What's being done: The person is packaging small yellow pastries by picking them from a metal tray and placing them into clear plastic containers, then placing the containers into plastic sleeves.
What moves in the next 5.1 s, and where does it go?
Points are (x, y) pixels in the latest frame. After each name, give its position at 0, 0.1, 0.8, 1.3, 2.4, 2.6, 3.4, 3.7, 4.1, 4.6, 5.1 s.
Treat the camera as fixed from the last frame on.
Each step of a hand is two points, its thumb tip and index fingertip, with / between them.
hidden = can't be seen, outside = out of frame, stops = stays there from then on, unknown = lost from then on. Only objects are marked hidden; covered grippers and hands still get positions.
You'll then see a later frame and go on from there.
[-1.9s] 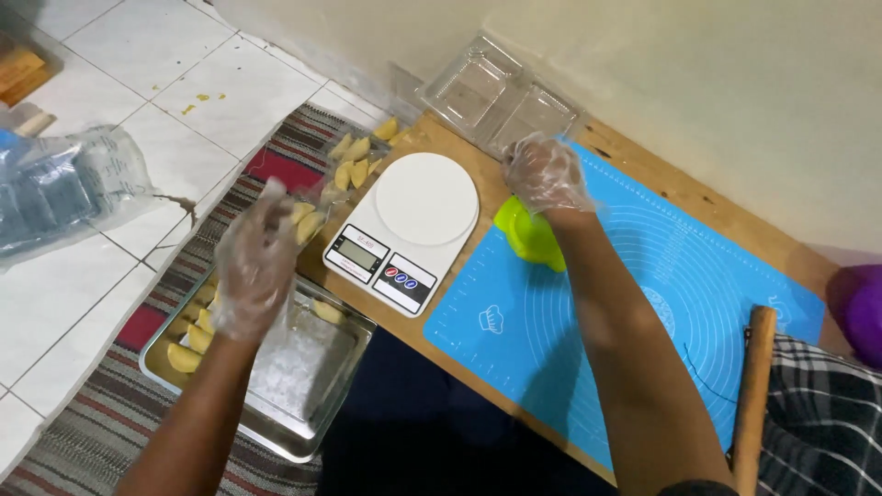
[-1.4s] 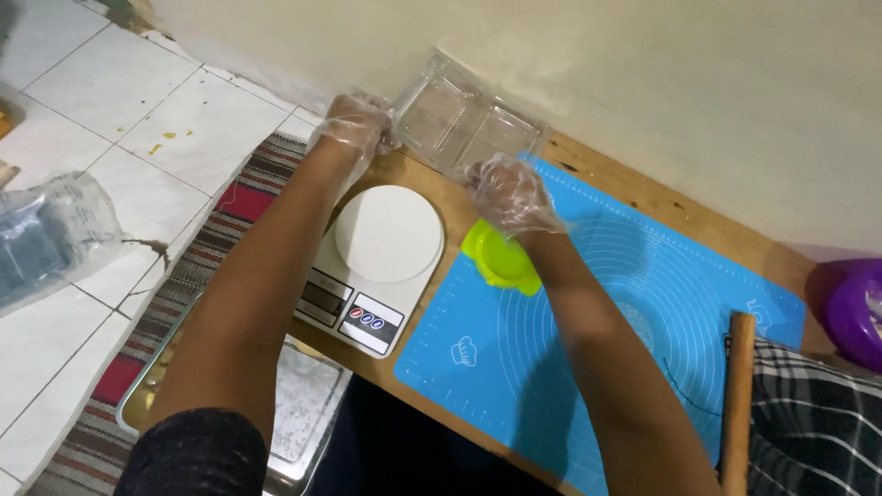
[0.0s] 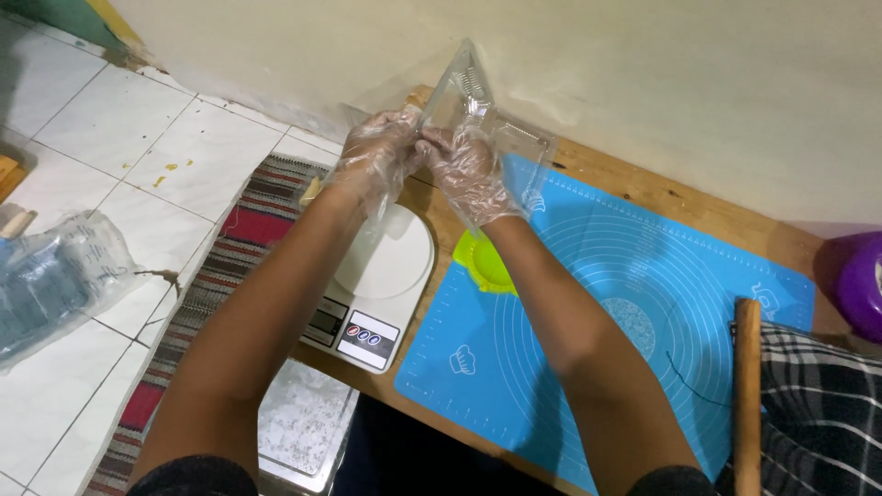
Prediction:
stack of clear plastic clamshell containers: (475, 117) (477, 117) (471, 116) (477, 117) (454, 109) (468, 110) (668, 308) (667, 338) (699, 366) (674, 347) (702, 355)
left hand: (418, 114)/(418, 114) (417, 116)/(417, 116) (404, 121)/(404, 120) (418, 135)/(410, 131) (376, 126)/(386, 115) (372, 141)/(369, 138) (686, 373)/(672, 342) (666, 399)/(658, 373) (702, 437)/(691, 407) (704, 438)/(691, 426) (722, 431)/(710, 427)
right hand: (427, 141)/(429, 132) (422, 139)/(429, 132) (428, 131)/(446, 151) (417, 140)/(415, 133) (526, 139)/(541, 151) (527, 135)/(526, 139) (668, 361)/(718, 347) (678, 445)/(723, 408) (687, 460)/(740, 429) (703, 453)/(736, 423) (723, 462)/(727, 438)

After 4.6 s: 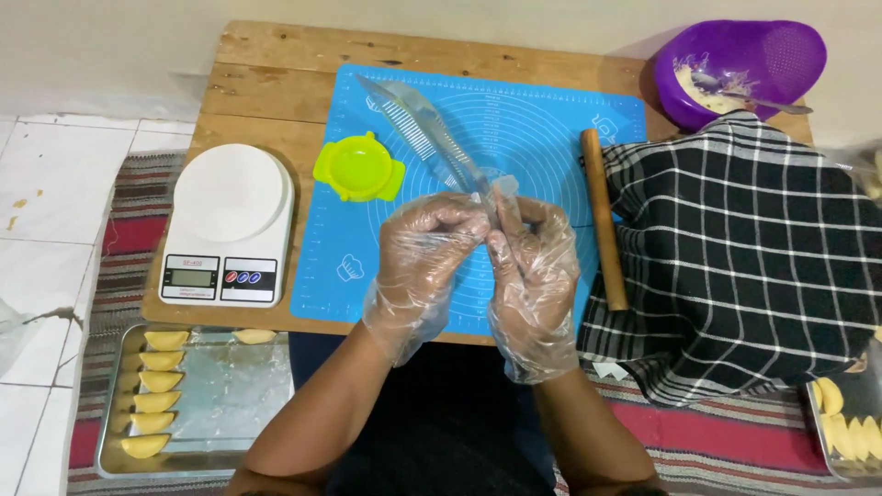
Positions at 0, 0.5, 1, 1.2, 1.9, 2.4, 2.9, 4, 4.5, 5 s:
stack of clear plastic clamshell containers: (444, 149) (461, 143) (465, 142) (458, 138) (467, 140) (458, 138) (446, 151) (430, 148) (427, 142) (426, 138)
left hand: (498, 221)/(487, 216) (511, 210)/(497, 208) (521, 208)/(509, 207) (520, 203)/(514, 202) (528, 206)/(513, 201) (520, 204)/(510, 196) (507, 214)/(495, 215) (501, 213)/(485, 224) (494, 211)/(480, 214) (504, 209)/(497, 189)
right hand: (492, 230)/(507, 193) (493, 224)/(492, 203) (517, 218)/(529, 197) (511, 219)/(533, 190) (523, 211)/(526, 218) (511, 215)/(516, 204) (510, 209)/(506, 202) (495, 213)/(495, 218) (491, 208)/(488, 218) (512, 216)/(506, 215)

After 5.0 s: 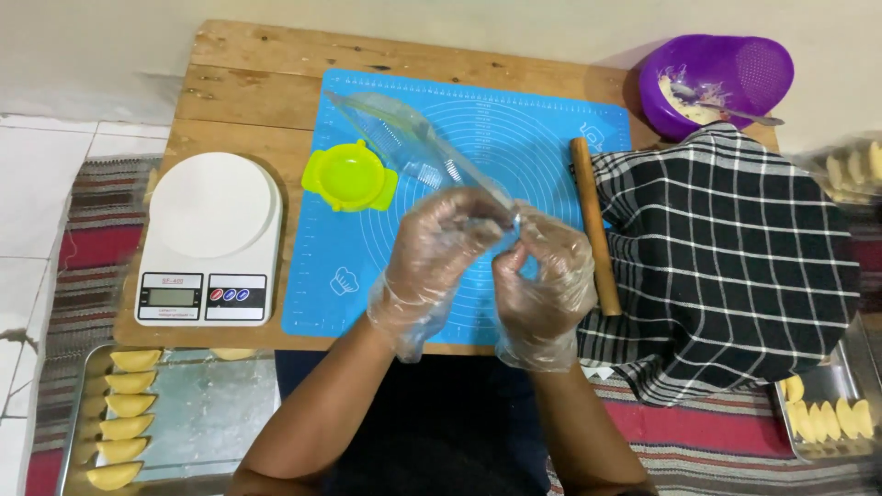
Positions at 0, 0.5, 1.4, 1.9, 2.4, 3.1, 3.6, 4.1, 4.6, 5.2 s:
stack of clear plastic clamshell containers: (434, 154) (468, 145) (487, 129) (486, 123) (473, 126) (580, 147) (321, 77) (284, 82) (284, 82) hidden
clear plastic clamshell container: hidden hidden hidden hidden hidden (415, 120) outside outside outside outside
left hand: (516, 227)/(507, 206) (486, 200)/(478, 182) (503, 167)/(502, 165) (501, 160)/(505, 171) (505, 161)/(510, 170) (401, 161)/(410, 148) outside outside outside outside
right hand: (521, 232)/(516, 232) (493, 258)/(500, 258) (481, 224)/(516, 180) (486, 225)/(510, 188) (505, 198)/(511, 192) (668, 159)/(660, 161) outside (360, 8)/outside outside/(39, 435) outside

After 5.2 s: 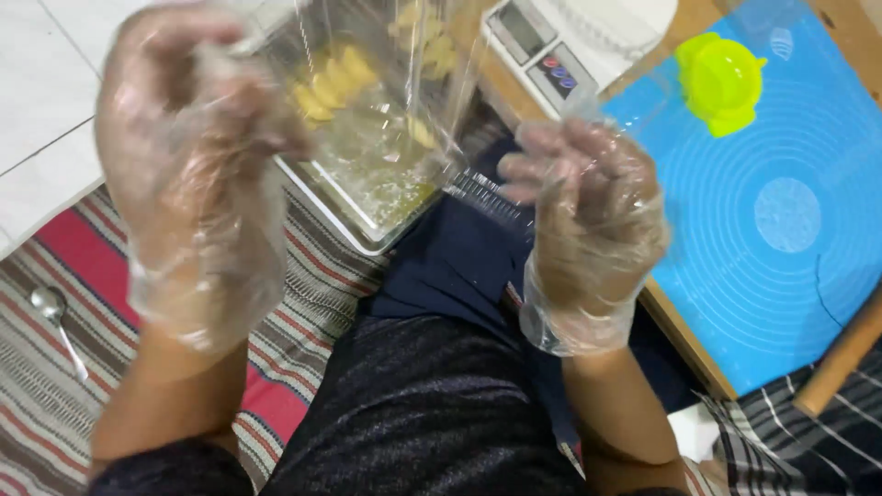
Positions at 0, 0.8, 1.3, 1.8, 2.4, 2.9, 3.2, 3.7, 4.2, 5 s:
clear plastic clamshell container: (400, 103) (298, 170) (285, 130) (299, 89) (302, 116) (316, 137) (330, 134) (350, 132) stops
pale yellow crescent pastry: (420, 132) (420, 132) (420, 132) (413, 116) (411, 119) (414, 125) (388, 100) (368, 97) (364, 87) (363, 81)
left hand: (264, 75)/(233, 39) (290, 146)/(278, 128) (262, 141)/(259, 137) (286, 91)/(285, 94) (275, 127)/(272, 131) (278, 144)/(287, 126) (293, 132)/(298, 118) (325, 139)/(328, 124) (327, 153)/(329, 134) (325, 150)/(328, 129)
right hand: (554, 160)/(577, 128) (385, 192)/(389, 188) (436, 131)/(440, 129) (424, 128)/(428, 138) (426, 137)/(427, 140) (421, 140)/(427, 138) (389, 113)/(395, 101) (372, 117)/(376, 107) (374, 107)/(381, 101) (369, 99)/(380, 85)

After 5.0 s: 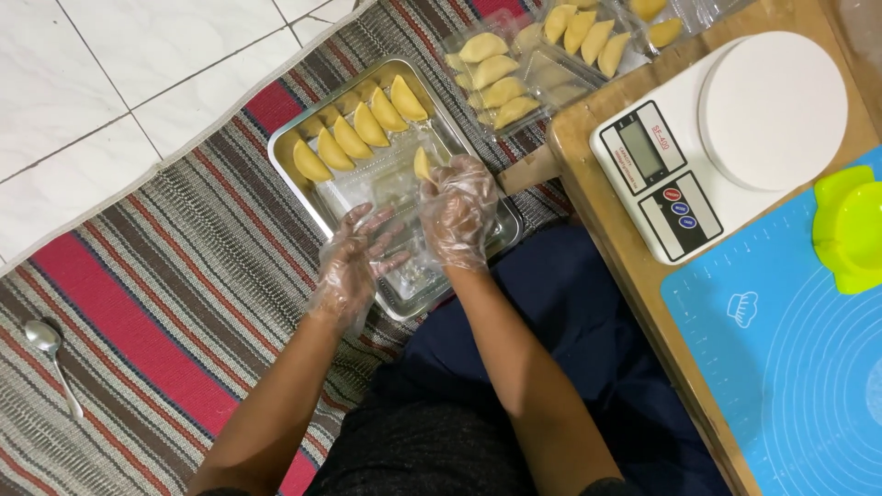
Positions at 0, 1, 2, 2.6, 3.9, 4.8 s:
clear plastic clamshell container: (395, 220) (390, 217) (381, 223) (361, 225) (343, 214) (257, 231)
pale yellow crescent pastry: (422, 165) (411, 161) (392, 166) (379, 166) (344, 158) (253, 178)
left hand: (369, 240)/(372, 206) (366, 237)/(373, 202) (344, 240)/(356, 206) (327, 233)/(340, 200) (304, 228)/(312, 194) (231, 258)/(232, 219)
right hand: (424, 180)/(440, 168) (426, 175)/(430, 173) (389, 176)/(425, 136) (422, 169)/(428, 161) (412, 144)/(421, 149) (324, 182)/(330, 170)

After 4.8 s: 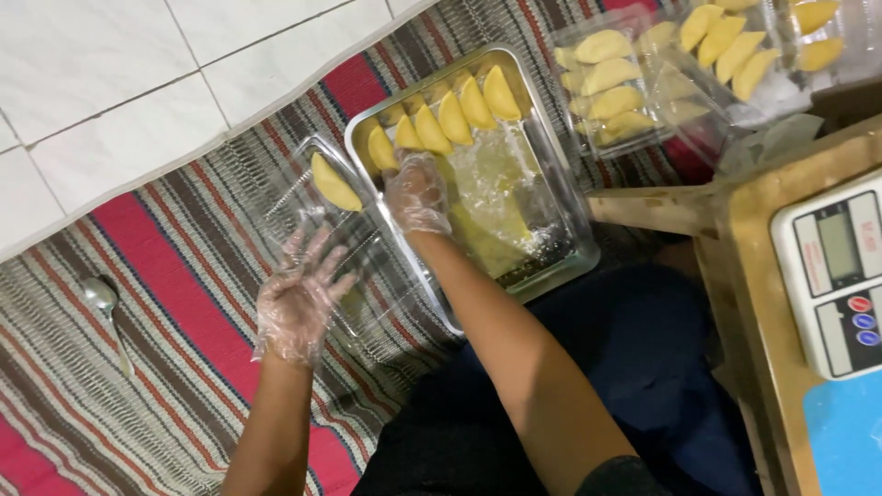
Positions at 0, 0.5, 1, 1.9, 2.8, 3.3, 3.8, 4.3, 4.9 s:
clear plastic clamshell container: (331, 241) (311, 240) (315, 236) (435, 226) (438, 228) (431, 231) (354, 233) (324, 230) (321, 235)
pale yellow crescent pastry: (333, 183) (308, 182) (316, 180) (459, 146) (457, 157) (450, 158) (351, 171) (321, 172) (322, 173)
yellow crescent pastry: (382, 149) (381, 147) (381, 144) (429, 175) (429, 180) (425, 182) (329, 197) (296, 191) (301, 194)
left hand: (302, 270)/(305, 224) (281, 276)/(282, 228) (292, 272)/(292, 225) (397, 241)/(404, 199) (395, 246)/(398, 210) (387, 248)/(391, 217) (312, 264)/(314, 214) (281, 261)/(283, 212) (285, 264)/(287, 213)
right hand: (389, 173)/(396, 160) (391, 177)/(397, 172) (389, 162)/(392, 162) (424, 186)/(433, 173) (431, 196)/(435, 194) (444, 188)/(457, 191) (427, 134)/(437, 130) (402, 154)/(412, 144) (401, 149)/(407, 142)

